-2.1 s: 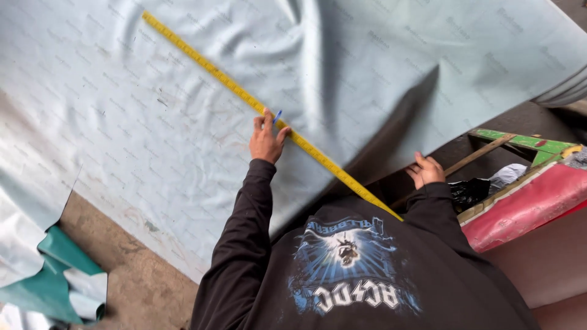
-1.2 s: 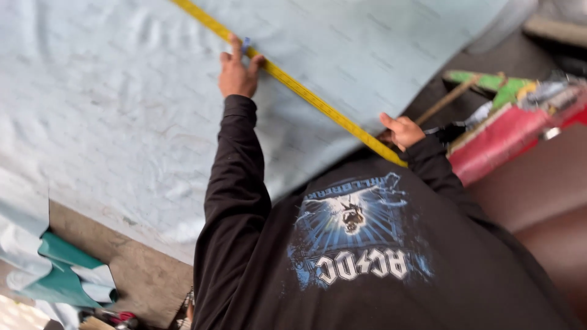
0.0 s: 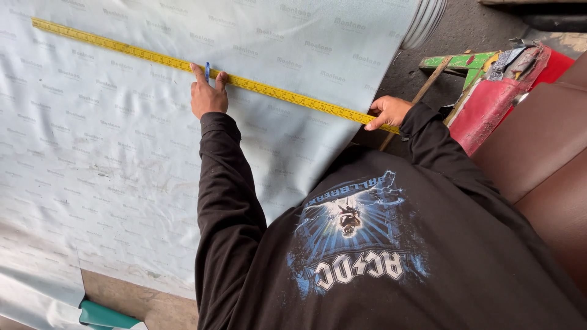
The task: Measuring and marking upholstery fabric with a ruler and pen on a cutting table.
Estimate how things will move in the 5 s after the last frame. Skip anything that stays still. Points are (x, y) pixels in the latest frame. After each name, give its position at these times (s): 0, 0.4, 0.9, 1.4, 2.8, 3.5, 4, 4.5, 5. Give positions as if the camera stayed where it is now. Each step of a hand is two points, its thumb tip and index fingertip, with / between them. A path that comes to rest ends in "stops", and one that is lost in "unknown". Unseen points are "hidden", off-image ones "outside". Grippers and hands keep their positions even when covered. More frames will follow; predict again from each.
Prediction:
long yellow ruler: (225, 78) (224, 74) (228, 72) (228, 72) (224, 75) (208, 69) (205, 68) (163, 55) (153, 47)
blue ballpoint pen: (207, 72) (208, 69) (206, 67) (205, 67) (217, 69) (211, 69) (213, 67) (214, 65) (210, 60)
left hand: (224, 70)/(193, 64) (220, 65)/(190, 60) (219, 63)/(188, 56) (219, 63)/(188, 56) (223, 69)/(194, 60) (220, 66)/(190, 58) (218, 67)/(189, 57) (217, 65)/(190, 56) (211, 63)/(190, 52)
right hand: (358, 132)/(359, 120) (362, 124)/(363, 117) (364, 120)/(365, 117) (361, 120)/(362, 118) (364, 124)/(372, 127) (361, 122)/(364, 119) (324, 91)/(327, 76) (226, 60)/(233, 50) (212, 68)/(234, 59)

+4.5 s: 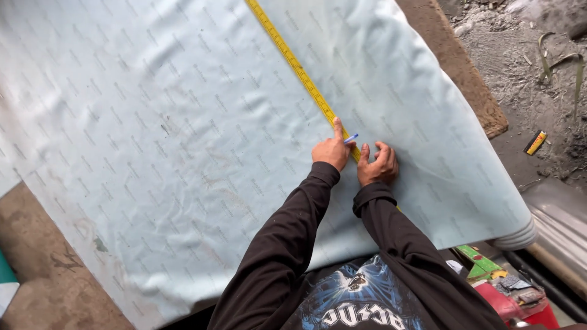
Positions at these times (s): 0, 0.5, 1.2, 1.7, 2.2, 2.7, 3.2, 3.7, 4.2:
long yellow ruler: (321, 103) (322, 96) (329, 113) (330, 119) (330, 115) (333, 99) (311, 130) (251, 182) (205, 158)
blue ballpoint pen: (350, 138) (352, 134) (216, 7) outside outside (217, 211) (209, 304) (157, 284) (88, 221)
left hand: (354, 142)/(337, 118) (353, 138)/(339, 116) (225, 3)/(225, 4) outside outside (225, 202)/(224, 202) (214, 295)/(214, 296) (151, 280)/(143, 274) (90, 223)/(80, 219)
right hand: (364, 145)/(375, 144) (352, 142)/(371, 149) (356, 140)/(368, 157) (356, 142)/(368, 159) (356, 141)/(368, 157) (355, 134)/(369, 148) (327, 169)/(333, 159) (226, 206)/(226, 199) (191, 167)/(182, 160)

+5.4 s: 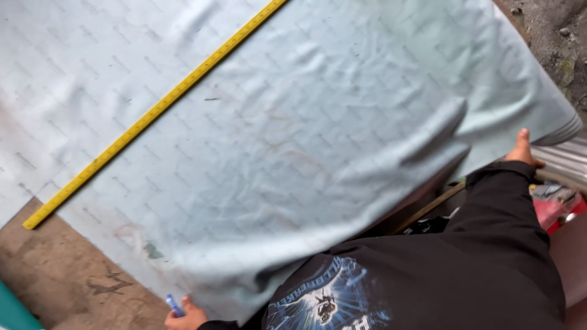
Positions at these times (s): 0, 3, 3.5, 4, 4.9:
long yellow ruler: (170, 99) (184, 107) (169, 102) (168, 100) (172, 96)
blue ballpoint pen: (174, 305) (66, 205) (75, 211) (76, 211) (69, 207)
large pale blue upholstery fabric: (257, 115) (230, 110) stops
left hand: (181, 293)/(170, 311) (53, 200)/(51, 195) (65, 205)/(54, 196) (63, 205)/(54, 196) (58, 200)/(52, 195)
right hand: (525, 128)/(549, 169) (276, 41)/(266, 27) (228, 28)/(246, 2) (226, 27)/(242, 1) (239, 30)/(249, 4)

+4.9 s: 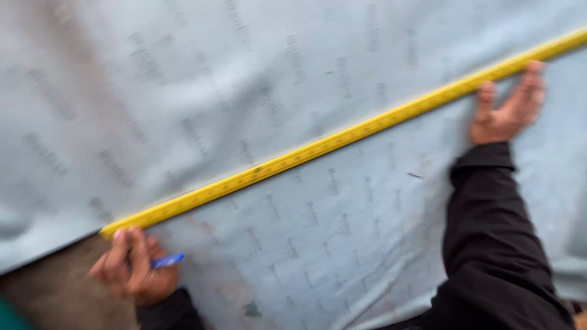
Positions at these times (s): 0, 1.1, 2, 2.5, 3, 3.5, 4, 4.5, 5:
long yellow ruler: (358, 132) (348, 133) (407, 98) (422, 92) (370, 102) (390, 102) (435, 94) (396, 98) (372, 101)
blue ballpoint pen: (167, 262) (175, 257) (169, 324) (532, 50) outside outside (451, 76) (239, 156) (92, 231)
left hand: (145, 242)/(133, 230) (153, 241)/(140, 226) (177, 301)/(164, 279) (560, 43)/(550, 33) outside outside (464, 79)/(460, 76) (260, 148)/(254, 155) (100, 214)/(102, 229)
right hand: (487, 84)/(536, 67) (486, 77)/(496, 113) (463, 82)/(527, 57) (462, 86)/(516, 57) (462, 87)/(497, 69) (471, 85)/(501, 64) (454, 92)/(518, 63) (453, 87)/(520, 59) (450, 78)/(519, 62)

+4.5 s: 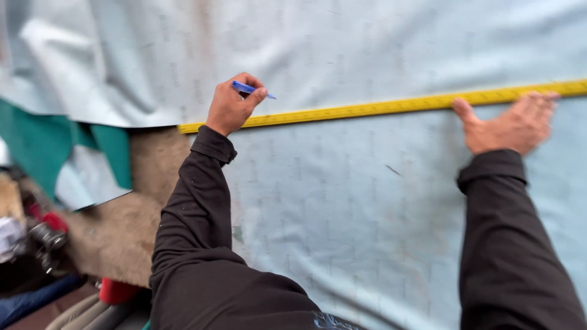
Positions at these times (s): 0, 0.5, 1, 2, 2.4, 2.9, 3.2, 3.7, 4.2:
long yellow ruler: (404, 105) (387, 108) (393, 107) (403, 104) (424, 101) (386, 207) (417, 279) (554, 245) (532, 262)
blue ballpoint pen: (250, 90) (173, 119) (224, 104) outside (446, 77) (235, 307) outside outside outside
left hand: (265, 90)/(261, 94) (180, 111)/(178, 121) (236, 101)/(231, 113) outside (462, 81)/(448, 88) (240, 299)/(240, 295) outside outside outside
right hand: (453, 102)/(539, 93) (458, 98)/(540, 96) (452, 100)/(541, 95) (480, 105)/(514, 90) (444, 99)/(518, 93) (432, 229)/(468, 234) (448, 325)/(473, 328) (489, 322)/(514, 326) outside

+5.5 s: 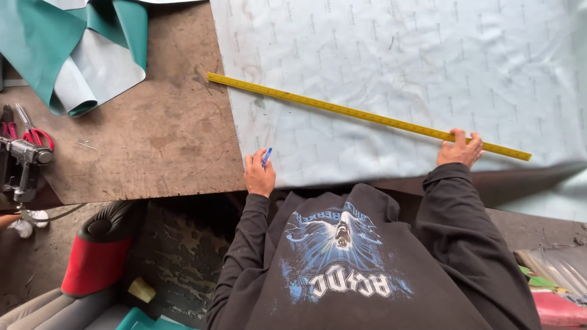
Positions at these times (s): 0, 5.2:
long yellow ruler: (369, 116) (327, 101)
blue ballpoint pen: (267, 157) (139, 166)
left hand: (267, 160)/(265, 149) (141, 170)/(124, 152)
right hand: (445, 140)/(452, 132) (295, 280)/(308, 271)

